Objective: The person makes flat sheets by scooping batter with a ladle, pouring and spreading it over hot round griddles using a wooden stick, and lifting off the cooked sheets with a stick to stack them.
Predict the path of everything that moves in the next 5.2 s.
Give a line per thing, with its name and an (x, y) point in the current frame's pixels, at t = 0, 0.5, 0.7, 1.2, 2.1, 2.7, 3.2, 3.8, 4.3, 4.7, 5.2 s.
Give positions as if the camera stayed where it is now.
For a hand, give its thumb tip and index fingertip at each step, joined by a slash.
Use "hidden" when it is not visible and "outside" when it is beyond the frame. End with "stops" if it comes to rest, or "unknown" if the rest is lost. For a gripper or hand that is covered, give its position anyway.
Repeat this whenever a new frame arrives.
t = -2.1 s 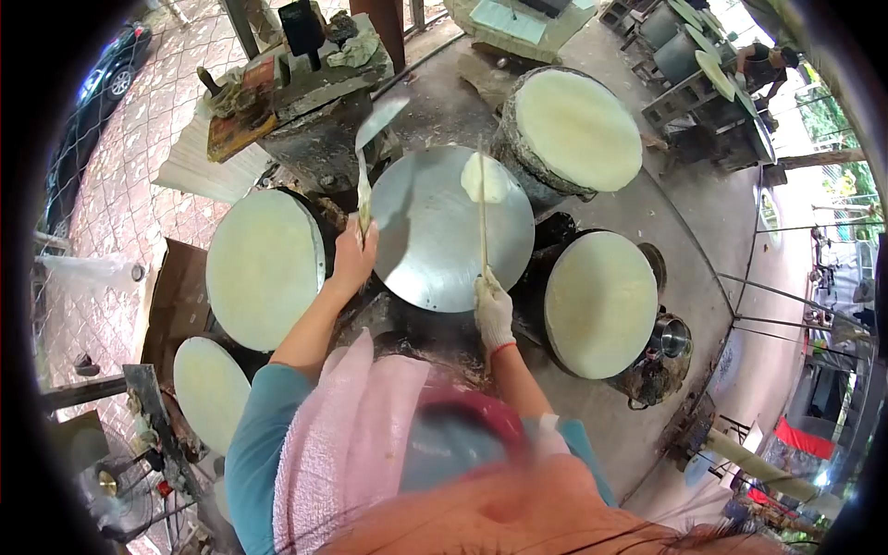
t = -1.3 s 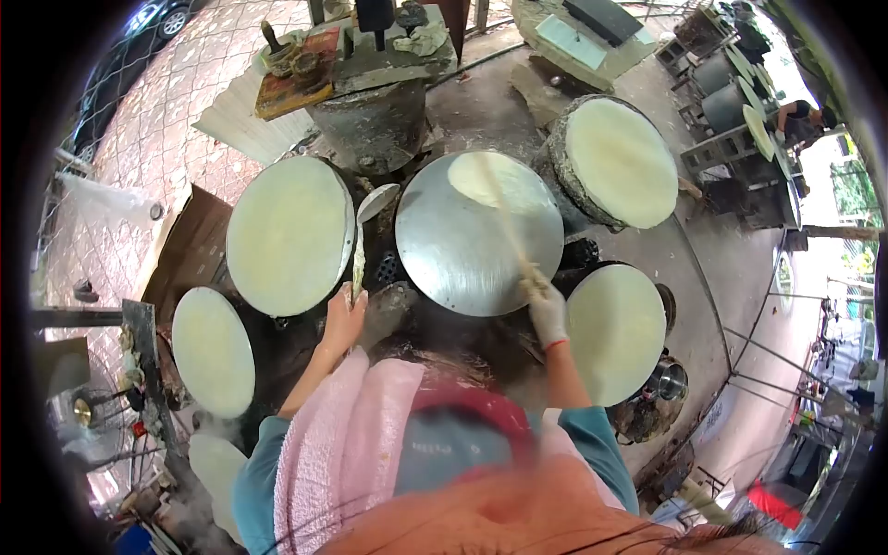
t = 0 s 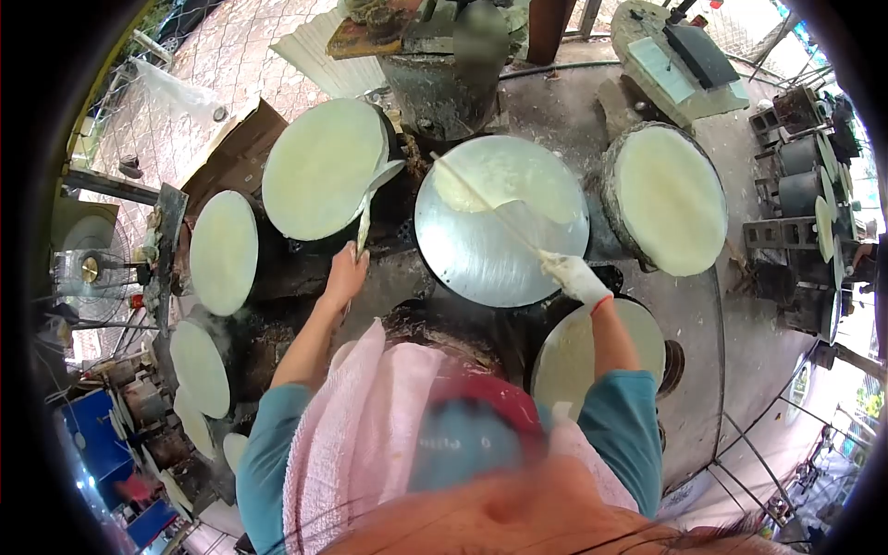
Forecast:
metal ladle: (365, 218) (395, 237) (394, 286) (287, 232) (289, 260) (319, 289) (320, 303) (345, 280) (352, 289) (435, 228) (447, 267)
long flat wooden stick: (502, 219) (489, 244) (487, 287) (420, 235) (503, 275) (535, 274) (578, 201) (539, 310) (519, 304) (512, 297) (492, 316)
left hand: (365, 252)/(357, 253) (374, 265)/(369, 262) (368, 317)/(366, 311) (284, 272)/(285, 268) (296, 299)/(298, 300) (331, 330)/(332, 332) (334, 342)/(334, 343) (352, 318)/(353, 322) (362, 326)/(361, 331) (438, 249)/(435, 258) (452, 271)/(454, 278)
right hand: (545, 268)/(541, 257) (535, 290)/(531, 280) (531, 339)/(530, 319) (409, 256)/(404, 259) (490, 322)/(494, 331) (527, 323)/(528, 320) (588, 226)/(604, 215) (525, 338)/(529, 327) (514, 352)/(515, 339) (519, 358)/(524, 342) (478, 340)/(484, 328)

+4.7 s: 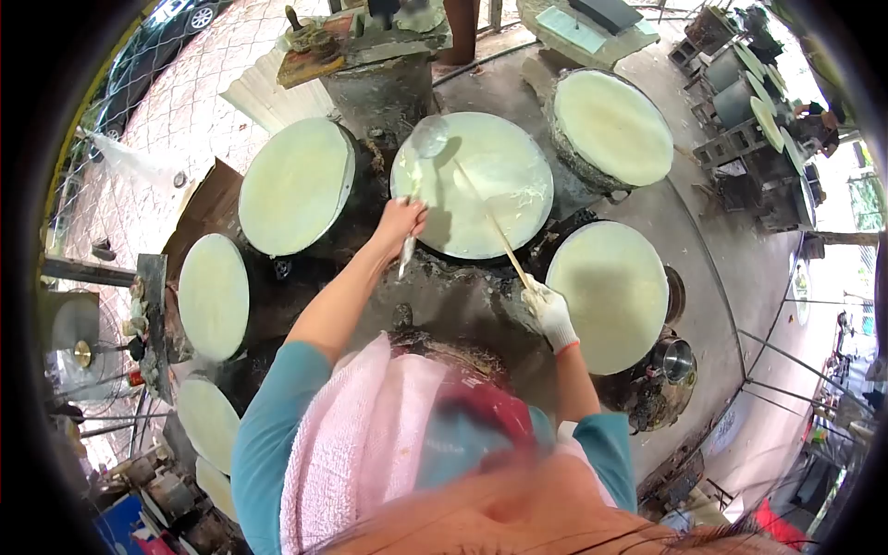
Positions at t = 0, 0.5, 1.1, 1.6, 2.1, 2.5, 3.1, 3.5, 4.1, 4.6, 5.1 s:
metal ladle: (416, 183) (435, 219) (347, 240) (289, 281) (328, 284) (323, 292) (334, 379) (351, 453) outside (424, 554) outside
long flat wooden stick: (502, 239) (490, 262) (497, 236) (554, 222) (689, 238) (659, 126) (698, 135) (593, 265) (377, 463) (413, 526) (482, 536)
round pale flat sheet: (608, 297) (608, 297) (608, 297) (611, 297) (654, 310) (691, 232) (618, 118) (610, 125) stops
left hand: (424, 201)/(423, 210) (441, 222)/(444, 227) (336, 260)/(352, 264) (282, 302)/(294, 308) (320, 305)/(333, 310) (319, 312)/(333, 315) (336, 397)/(350, 391) (363, 472)/(376, 471) outside (430, 554)/(434, 553) outside
right hand: (527, 292)/(527, 279) (483, 288)/(485, 277) (502, 291)/(508, 279) (541, 274)/(582, 261) (680, 307)/(692, 291) (719, 198)/(711, 175) (670, 146)/(675, 145) (657, 161)/(658, 161) (443, 472)/(427, 458) (455, 530)/(439, 519) (514, 529)/(507, 521)

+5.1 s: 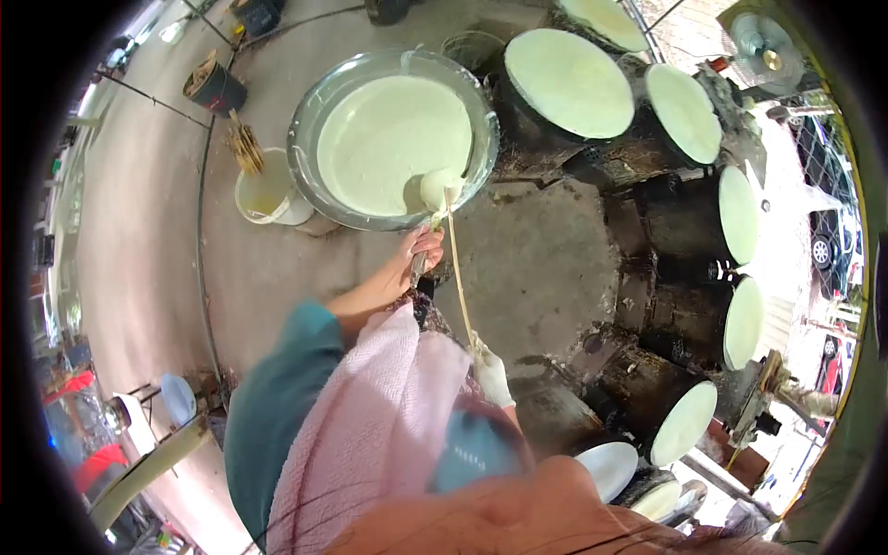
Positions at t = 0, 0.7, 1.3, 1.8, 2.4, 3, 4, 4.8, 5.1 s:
metal ladle: (431, 225) (491, 69) (641, 448) (582, 519) (656, 488) (664, 458) (654, 456) (647, 443) (639, 459)
long flat wooden stick: (461, 289) (618, 333) (548, 493) (550, 519) (571, 518) (585, 509) (594, 505) (594, 500) (586, 505)
left hand: (427, 223)/(438, 230) (488, 79)/(500, 106) (639, 445)/(622, 447) (575, 521)/(571, 517) (646, 480)/(644, 478) (654, 454)/(653, 451) (640, 457)/(638, 456) (637, 443)/(638, 436) (634, 452)/(636, 446)
right hand: (471, 348)/(472, 337) (562, 380)/(578, 371) (504, 487)/(507, 487) (525, 508)/(523, 516) (558, 507)/(556, 505) (562, 511)/(562, 511) (565, 519)/(566, 512) (562, 523)/(565, 516) (557, 522)/(561, 518)

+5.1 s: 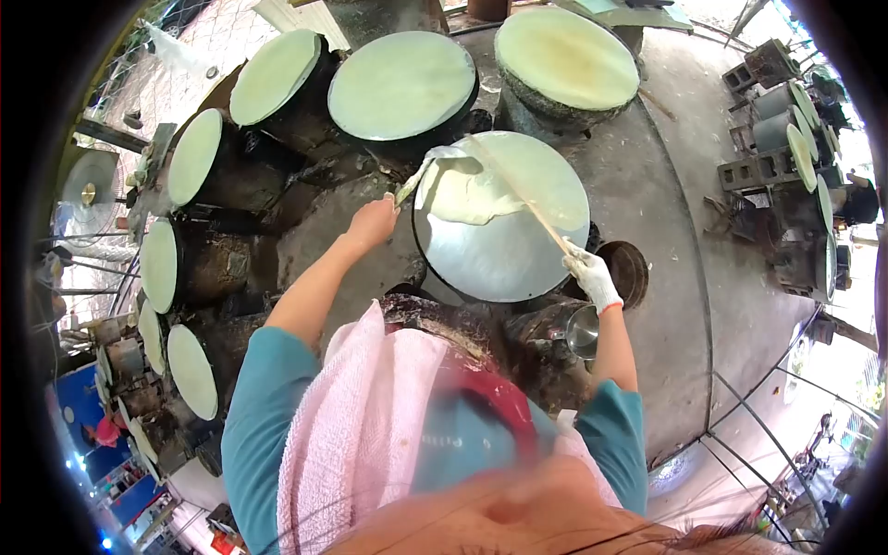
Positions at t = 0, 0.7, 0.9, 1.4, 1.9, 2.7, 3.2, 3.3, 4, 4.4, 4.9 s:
metal ladle: (408, 186) (343, 226) (290, 209) (287, 248) (321, 283) (341, 282) (489, 218) (515, 215) (477, 253) (366, 228) (178, 221)
long flat wooden stick: (533, 211) (436, 237) (426, 229) (468, 254) (535, 269) (543, 232) (543, 295) (530, 304) (492, 268) (492, 284) (388, 243)
left hand: (392, 211)/(384, 210) (328, 261)/(331, 255) (282, 245)/(284, 245) (286, 280)/(284, 288) (327, 315)/(323, 322) (345, 316)/(341, 321) (484, 241)/(476, 247) (514, 230)/(508, 237) (480, 262)/(482, 270) (351, 236)/(358, 250) (179, 235)/(186, 244)
right hand: (565, 259)/(565, 244) (423, 266)/(412, 270) (409, 248)/(408, 253) (456, 310)/(463, 316) (529, 313)/(533, 318) (531, 293)/(551, 278) (529, 340)/(527, 330) (518, 352)/(520, 339) (467, 326)/(468, 316) (494, 329)/(500, 316) (385, 296)/(393, 284)

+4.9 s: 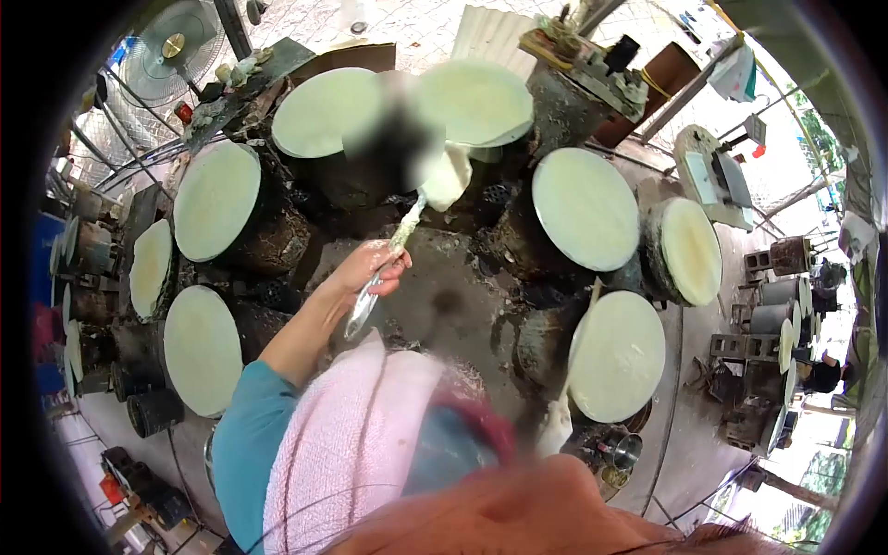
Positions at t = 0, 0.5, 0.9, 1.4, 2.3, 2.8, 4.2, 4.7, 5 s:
metal ladle: (407, 226) (344, 140) (365, 59) (385, 36) (507, 44) (511, 69) (391, 65) (384, 74) (381, 85)
long flat wooden stick: (573, 364) (531, 142) (526, 94) (577, 56) (674, 199) (642, 156) (496, 91) (505, 103) (503, 89)
round pale flat sheet: (472, 103) (472, 103) (469, 101) (507, 83) (697, 238) (689, 242) stops
left hand: (401, 246)/(405, 265) (331, 149)/(345, 156) (348, 70)/(363, 69) (373, 39)/(382, 46) (494, 41)/(506, 48) (511, 72)/(505, 84) (389, 79)/(388, 83) (387, 87)/(386, 91) (385, 98)/(384, 103)
right hand: (558, 404)/(561, 395) (505, 170)/(525, 165) (502, 112)/(523, 113) (546, 72)/(558, 71) (685, 229)/(689, 223) (638, 186)/(648, 183) (506, 115)/(508, 114) (518, 118)/(517, 126) (520, 107)/(516, 109)

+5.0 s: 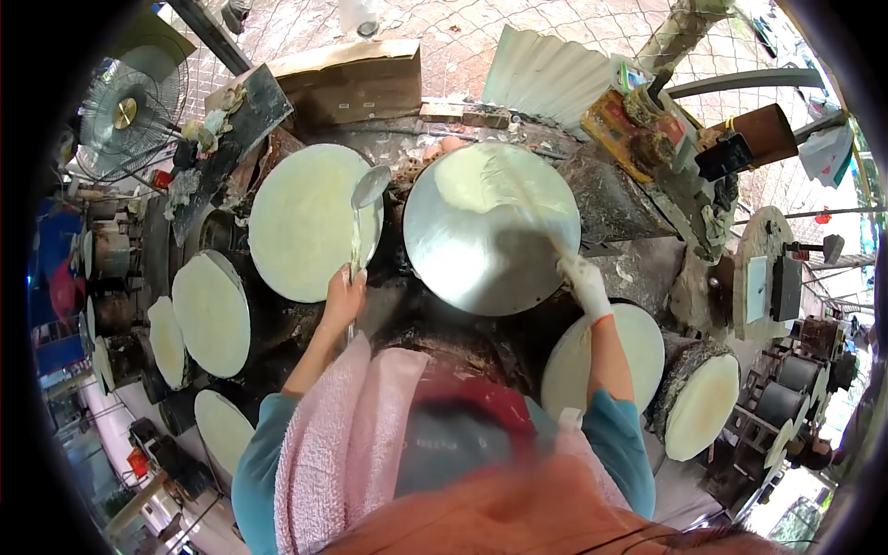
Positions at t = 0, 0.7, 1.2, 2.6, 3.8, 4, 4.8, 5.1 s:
metal ladle: (355, 243) (377, 223) (385, 285) (334, 321) (366, 334) (371, 334) (408, 325) (415, 303)
long flat wooden stick: (540, 222) (503, 253) (489, 284) (446, 293) (561, 209) (532, 208) (553, 308) (527, 281)
left hand: (362, 272)/(361, 279) (379, 246)/(369, 246) (367, 321)/(364, 317) (345, 351)/(345, 354) (378, 367)/(378, 368) (383, 368)/(383, 369) (418, 363)/(416, 367) (424, 331)/(421, 336)
right hand: (555, 266)/(551, 260) (559, 285)/(550, 273) (541, 324)/(534, 311) (467, 345)/(473, 349) (578, 239)/(595, 227) (546, 250)/(563, 228) (551, 337)/(547, 332) (539, 328)/(540, 313)

